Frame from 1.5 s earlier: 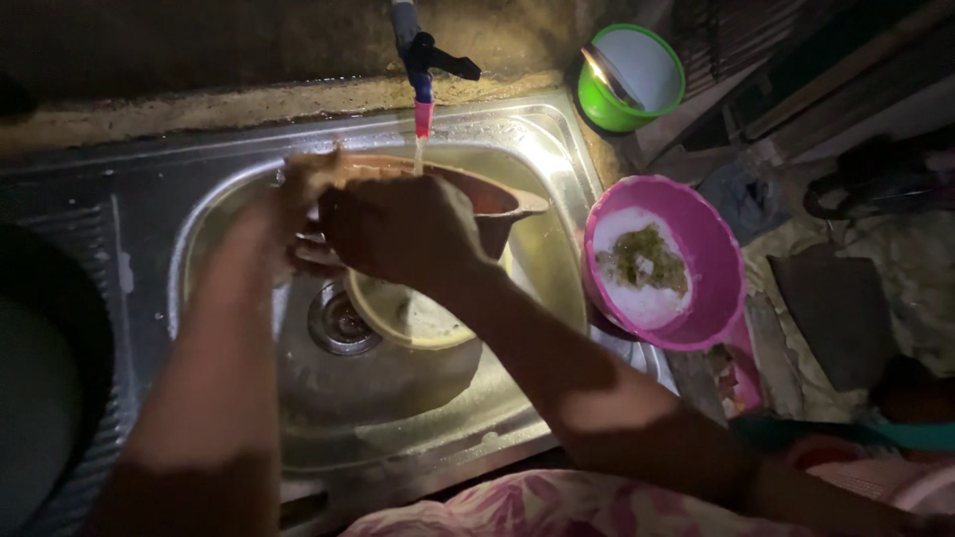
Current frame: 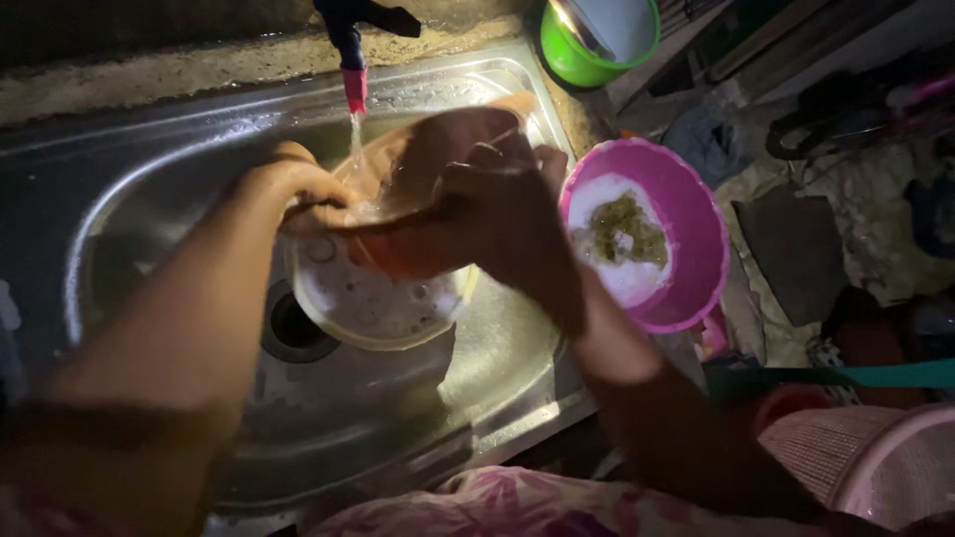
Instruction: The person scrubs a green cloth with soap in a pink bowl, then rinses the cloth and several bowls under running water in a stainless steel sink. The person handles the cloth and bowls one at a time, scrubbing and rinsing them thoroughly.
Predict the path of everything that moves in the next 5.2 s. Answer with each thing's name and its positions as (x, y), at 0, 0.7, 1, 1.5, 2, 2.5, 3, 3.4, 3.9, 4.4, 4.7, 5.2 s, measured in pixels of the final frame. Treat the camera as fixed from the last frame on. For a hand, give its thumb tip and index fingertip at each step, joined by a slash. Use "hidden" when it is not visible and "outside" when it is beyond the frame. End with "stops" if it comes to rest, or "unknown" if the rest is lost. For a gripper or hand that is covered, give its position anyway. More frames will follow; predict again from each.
brown plastic bowl with handles: (425, 186) (398, 232) (378, 168) (261, 182) (123, 208) (160, 268) (171, 320) stops
small black cap: hidden hidden hidden hidden (385, 228) (384, 217) (382, 206) (381, 197) (372, 177) (376, 170) (378, 166) (382, 158)
left hand: (350, 205)/(328, 199) (330, 190)/(342, 152) (302, 175)/(296, 156) (308, 204)/(175, 107) (44, 233)/outside (177, 339)/(154, 357) (380, 303)/(384, 311) (358, 198)/(367, 206) (346, 156)/(367, 155) (358, 108)/(373, 111) (349, 102)/(356, 107) (358, 144)/(368, 147)
right hand: (425, 215)/(442, 205) (493, 208)/(505, 177) (480, 197)/(481, 163) (322, 237)/(319, 229) (285, 236)/(287, 213) (313, 229)/(320, 211) (390, 274)/(385, 251) (388, 181)/(379, 193) (388, 162)/(371, 167) (387, 124)/(372, 131) (370, 109)/(350, 110) (385, 133)/(364, 144)

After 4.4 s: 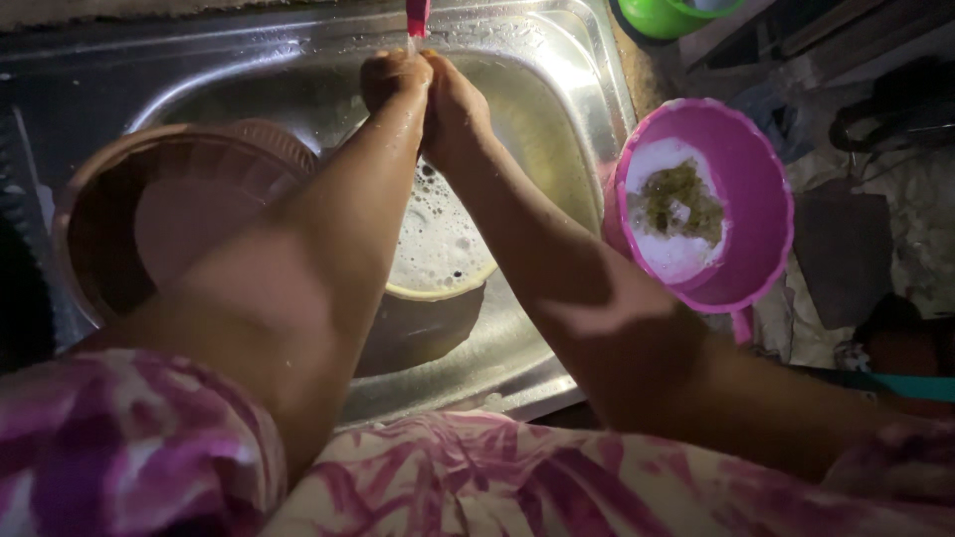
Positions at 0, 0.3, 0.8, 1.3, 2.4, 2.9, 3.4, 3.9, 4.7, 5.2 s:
small black cap: (411, 107) (414, 102) (420, 94) (403, 83) (282, 244) (282, 244) (282, 244) hidden hidden hidden
small black cap: hidden hidden hidden hidden (415, 147) (394, 113) (400, 99) (311, 130) (276, 223) (276, 223)
small dark cap: hidden hidden hidden hidden hidden hidden hidden hidden (407, 135) (393, 115)
left hand: (396, 36)/(411, 42) (385, 30)/(390, 37) (394, 76)/(403, 82) (378, 86)/(398, 93) (360, 136)/(367, 143) (375, 109)/(385, 102) (383, 99)/(392, 95) (302, 135)/(303, 118) (376, 121)/(382, 130) (375, 81)/(388, 88)
right hand: (427, 56)/(410, 63) (411, 37)/(389, 36) (425, 65)/(402, 76) (405, 86)/(412, 62) (396, 147)/(404, 138) (409, 99)/(397, 109) (408, 108)/(412, 74) (384, 125)/(377, 137) (408, 122)/(404, 121) (406, 92)/(398, 78)

